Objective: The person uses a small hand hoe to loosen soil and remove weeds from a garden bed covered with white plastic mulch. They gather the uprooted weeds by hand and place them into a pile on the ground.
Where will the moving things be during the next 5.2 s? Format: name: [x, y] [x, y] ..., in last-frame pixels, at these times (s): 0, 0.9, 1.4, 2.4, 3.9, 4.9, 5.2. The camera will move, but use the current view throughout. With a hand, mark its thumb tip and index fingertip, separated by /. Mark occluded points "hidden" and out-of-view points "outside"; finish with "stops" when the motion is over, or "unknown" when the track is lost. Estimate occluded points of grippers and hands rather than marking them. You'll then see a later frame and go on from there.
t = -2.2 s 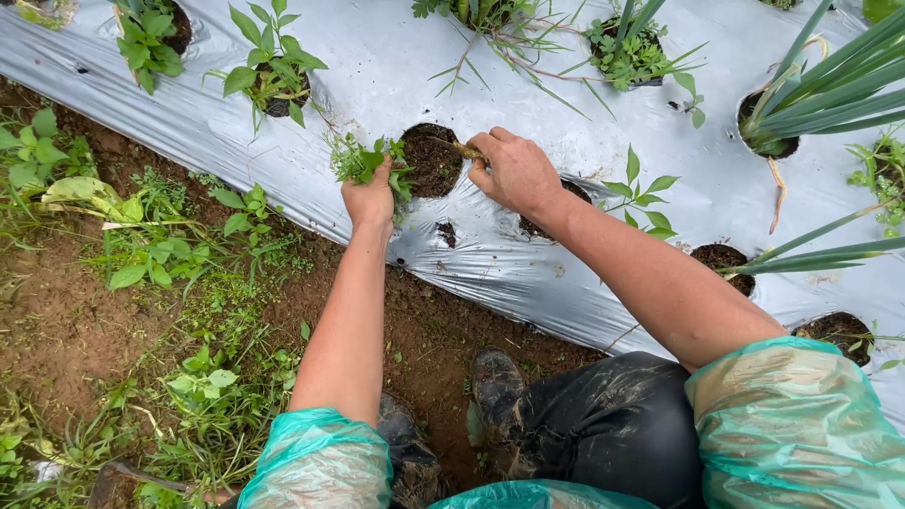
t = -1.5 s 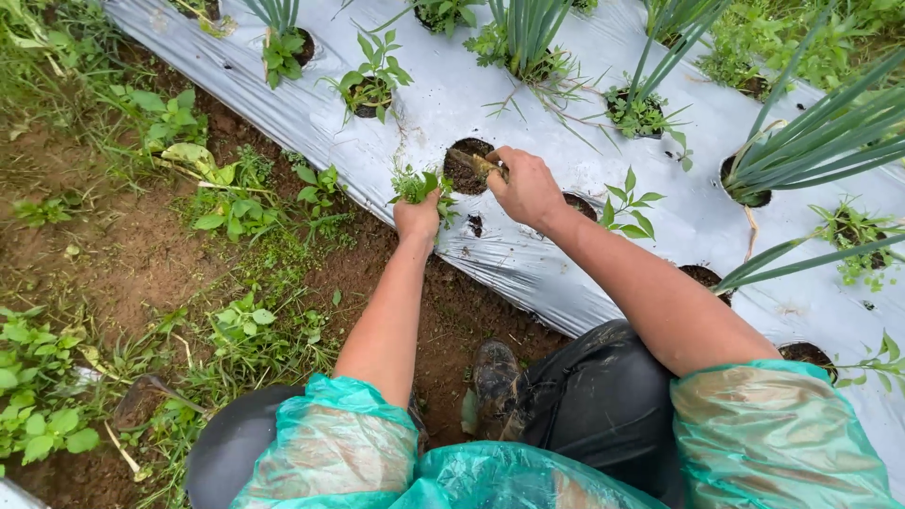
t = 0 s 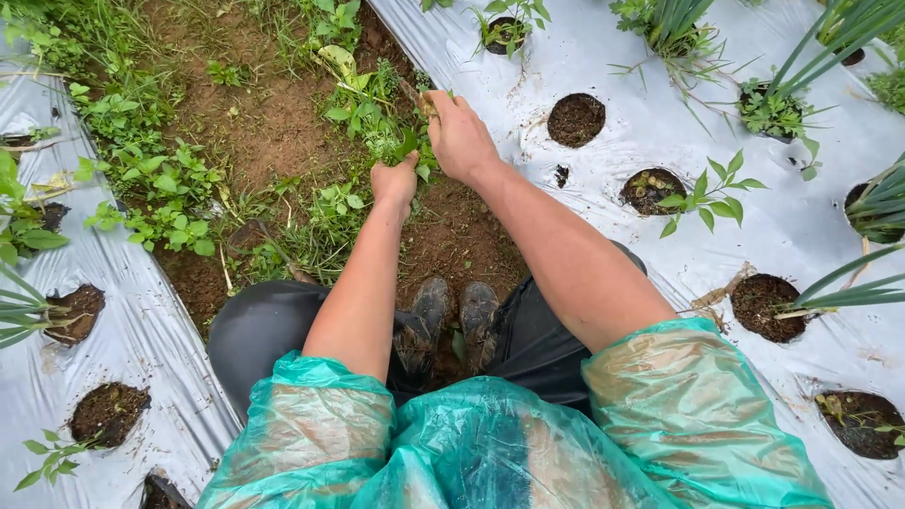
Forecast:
small hand hoe with wooden handle: [280, 254] [280, 254] [280, 254] [280, 254] [293, 261] [416, 147] [409, 180]
small knife with pale handle: [419, 99] [299, 135] [300, 169] [275, 204] [265, 273] [347, 223] [347, 211]
bunch of small-leaved weeds: [396, 146] [281, 172] [268, 212] [237, 230] [237, 230] hidden hidden
left hand: [414, 151]/[379, 165] [313, 184]/[272, 185] [287, 221]/[270, 224] [284, 236]/[277, 241] [269, 281]/[275, 287] [347, 236]/[342, 235] [347, 227]/[335, 224]
right hand: [434, 116]/[425, 99] [305, 148]/[292, 125] [300, 175]/[290, 159] [287, 217]/[284, 198] [274, 284]/[291, 266] [392, 151]/[412, 138] [387, 180]/[407, 167]

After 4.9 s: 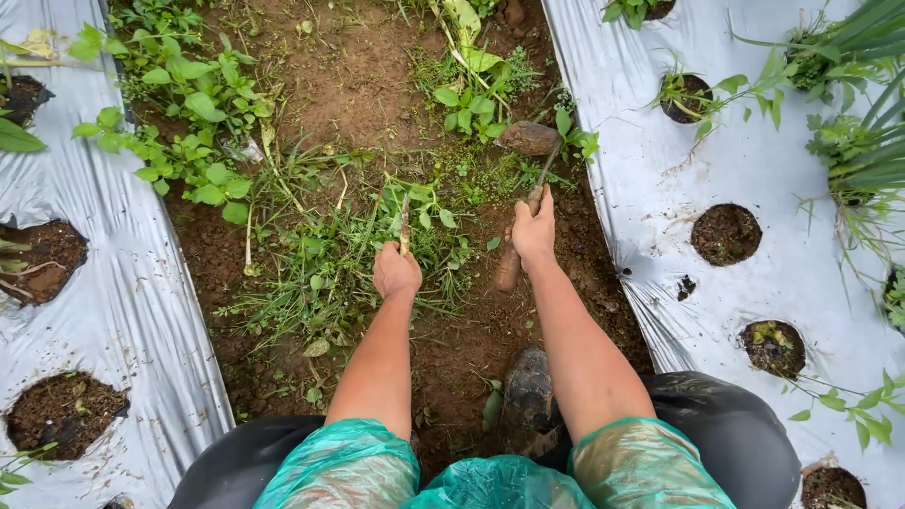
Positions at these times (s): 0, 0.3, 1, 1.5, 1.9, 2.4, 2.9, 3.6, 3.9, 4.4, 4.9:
small hand hoe with wooden handle: [536, 195] [504, 222] [511, 217] [519, 215] [522, 223] [501, 231] [502, 233] [477, 249] [519, 218] [495, 208] [473, 204]
small knife with pale handle: [404, 230] [415, 225] [427, 245] stops
left hand: [407, 255]/[399, 248] [418, 253]/[403, 242] [439, 208]/[437, 203] [485, 193]/[466, 182] [494, 191]/[491, 189] [479, 195]/[478, 195] [467, 201]/[465, 205] [451, 186]/[454, 195] [443, 188]/[446, 194] [434, 167]/[441, 171] [445, 154]/[440, 163]
right hand: [522, 204]/[544, 191] [500, 232]/[519, 217] [515, 226]/[529, 214] [522, 210]/[537, 198] [522, 214]/[536, 203] [507, 220]/[521, 207] [510, 219]/[529, 206] [478, 240]/[492, 226] [511, 209]/[533, 195] [485, 197]/[506, 180] [466, 192]/[482, 173]

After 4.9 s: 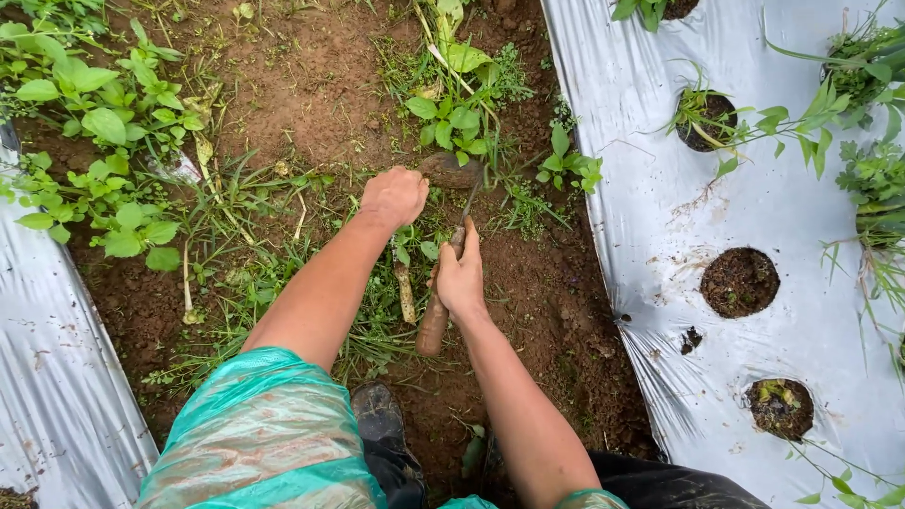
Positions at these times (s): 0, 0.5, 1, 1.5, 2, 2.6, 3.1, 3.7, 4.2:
small hand hoe with wooden handle: [457, 240] [448, 243] [440, 244] [446, 241] [460, 237] [383, 267] [396, 272] [400, 256] [439, 252]
small knife with pale handle: [404, 287] [404, 287] [404, 287] [404, 287] [404, 287] [408, 284] [412, 281] [441, 270] [522, 256]
left hand: [424, 186]/[419, 193] [396, 180]/[405, 181] [384, 187]/[393, 196] [387, 206]/[398, 205] [382, 206]/[383, 210] [400, 248]/[375, 262] [410, 249]/[387, 266] [408, 236]/[389, 256] [442, 226]/[435, 245]
right hand: [448, 248]/[467, 221] [438, 256]/[457, 229] [432, 255]/[451, 229] [436, 251]/[460, 228] [447, 246]/[473, 224] [392, 292]/[397, 257] [415, 300]/[428, 286] [460, 280]/[453, 278] [537, 276]/[535, 268]

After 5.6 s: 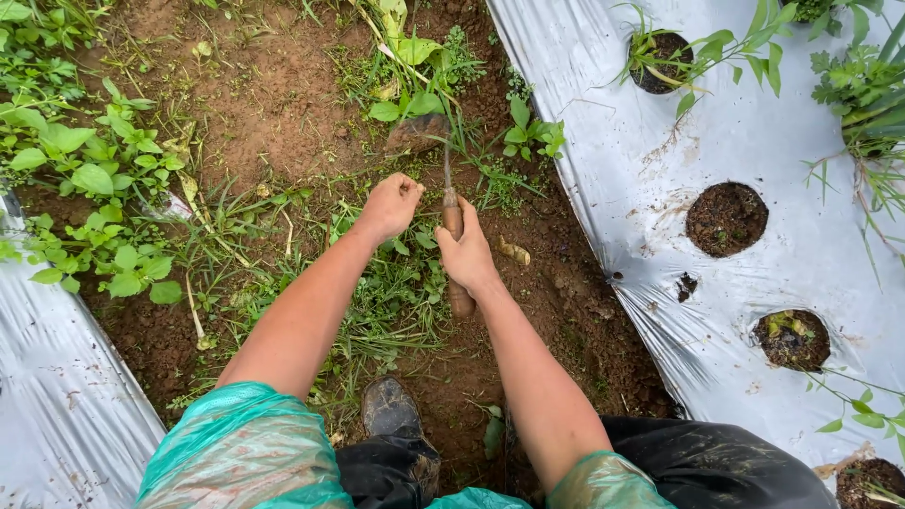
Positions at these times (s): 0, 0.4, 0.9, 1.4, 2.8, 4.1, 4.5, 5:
small hand hoe with wooden handle: [450, 202] [457, 123] [436, 129] [435, 178] [434, 140] [442, 199] [452, 172] [455, 169]
broad-leaved green weed plant: [410, 105] [410, 105] [410, 105] [409, 148] [389, 134] [387, 140] [396, 106] [397, 140]
large yellow-green leaf with stalk: [413, 49] [413, 49] [413, 49] [413, 49] hidden [418, 73] [414, 59] [411, 71]
left hand: [415, 189]/[415, 196] [384, 185]/[385, 185] [372, 170]/[372, 170] [348, 189]/[347, 183] [375, 174]/[381, 176] [407, 192]/[405, 194] stops
right hand: [440, 229]/[457, 200] [440, 147]/[463, 128] [423, 155]/[449, 130] [422, 203]/[444, 181] [422, 158]/[446, 134] [430, 218]/[452, 197] [440, 190]/[464, 168] [444, 189]/[469, 166]

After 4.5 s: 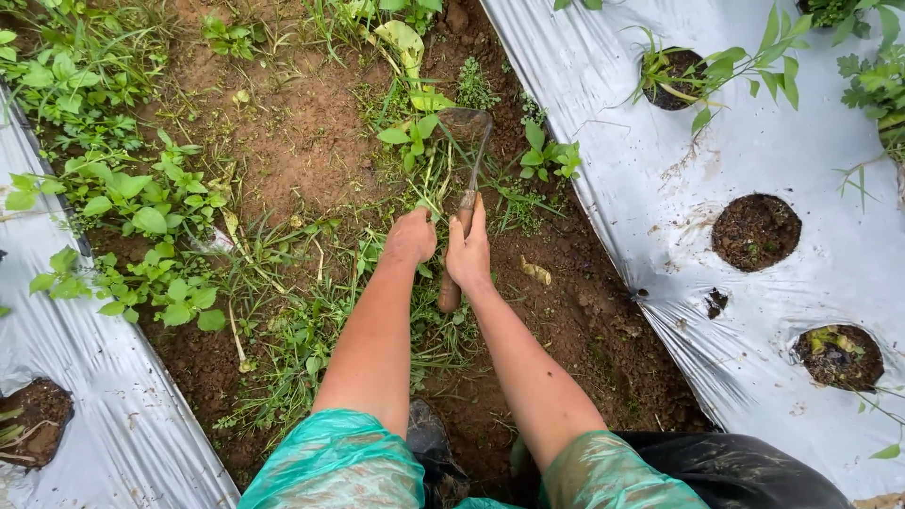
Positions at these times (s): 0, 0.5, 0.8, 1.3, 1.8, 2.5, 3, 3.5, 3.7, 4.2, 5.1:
small hand hoe with wooden handle: [468, 201] [471, 198] [461, 228] [454, 265] [472, 223] [458, 253] [463, 257] [480, 265] [440, 306] [451, 266] [405, 369]
broad-leaved green weed plant: [413, 141] [415, 172] [410, 181] [416, 232] hidden hidden hidden hidden hidden hidden hidden
large yellow-green leaf with stalk: [428, 99] [426, 108] [413, 143] [385, 203] [384, 203] [384, 203] [384, 203] [384, 203] [384, 203] [384, 203] [378, 242]
left hand: [429, 222]/[427, 217] [425, 222]/[422, 218] [420, 223]/[414, 213] [417, 242]/[405, 232] [434, 232]/[419, 214] [424, 235]/[424, 231] [420, 238]/[424, 235] [415, 245]/[418, 232] [407, 268]/[402, 246] [377, 292]/[380, 272] [379, 329]/[372, 310]
right hand: [457, 219]/[480, 196] [460, 218]/[485, 194] [448, 246]/[470, 223] [447, 286]/[463, 259] [463, 245]/[483, 219] [447, 270]/[471, 247] [442, 276]/[471, 252] [464, 284]/[490, 265] [430, 328]/[452, 303] [443, 285]/[463, 262] [401, 392]/[415, 351]

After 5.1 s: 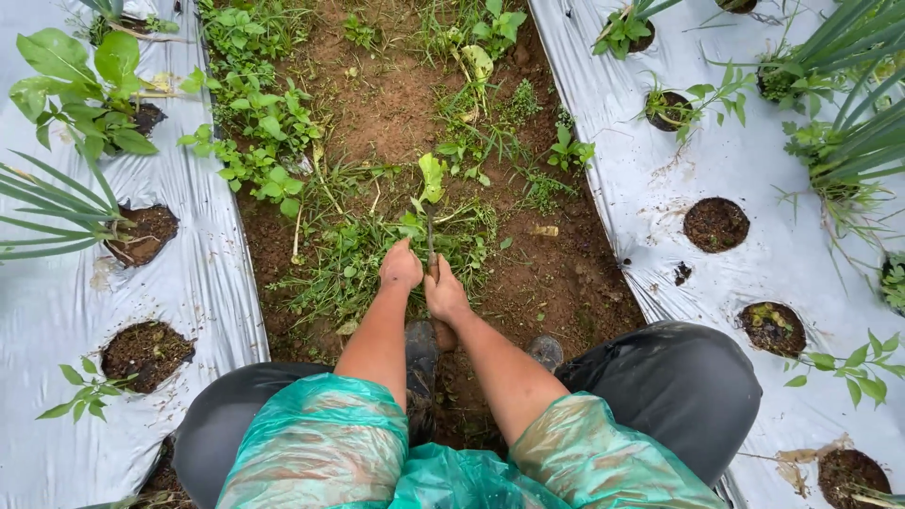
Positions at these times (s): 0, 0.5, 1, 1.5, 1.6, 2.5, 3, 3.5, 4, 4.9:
small hand hoe with wooden handle: [433, 262] [454, 276] [442, 277] [467, 220] [488, 212] [436, 253] [497, 236] [510, 229] [517, 216] [475, 238]
large yellow-green leaf with stalk: [430, 178] [440, 183] [433, 188] [437, 182] [450, 172] [405, 214] stops
left hand: [410, 250]/[407, 238] [402, 264]/[395, 244] [412, 243]/[412, 217] [420, 244]/[414, 238] [428, 236]/[419, 229] [413, 242]/[412, 241] [468, 218]/[464, 209] [486, 230]/[472, 216] [477, 230]/[474, 234] [439, 235]/[436, 237]
right hand: [427, 273]/[441, 254] [439, 297]/[454, 276] [435, 300]/[444, 278] [459, 232]/[468, 226] [480, 223]/[485, 222] [426, 264]/[446, 246] [487, 246]/[509, 232] [501, 237]/[520, 225] [507, 224]/[527, 211] [468, 246]/[485, 236]

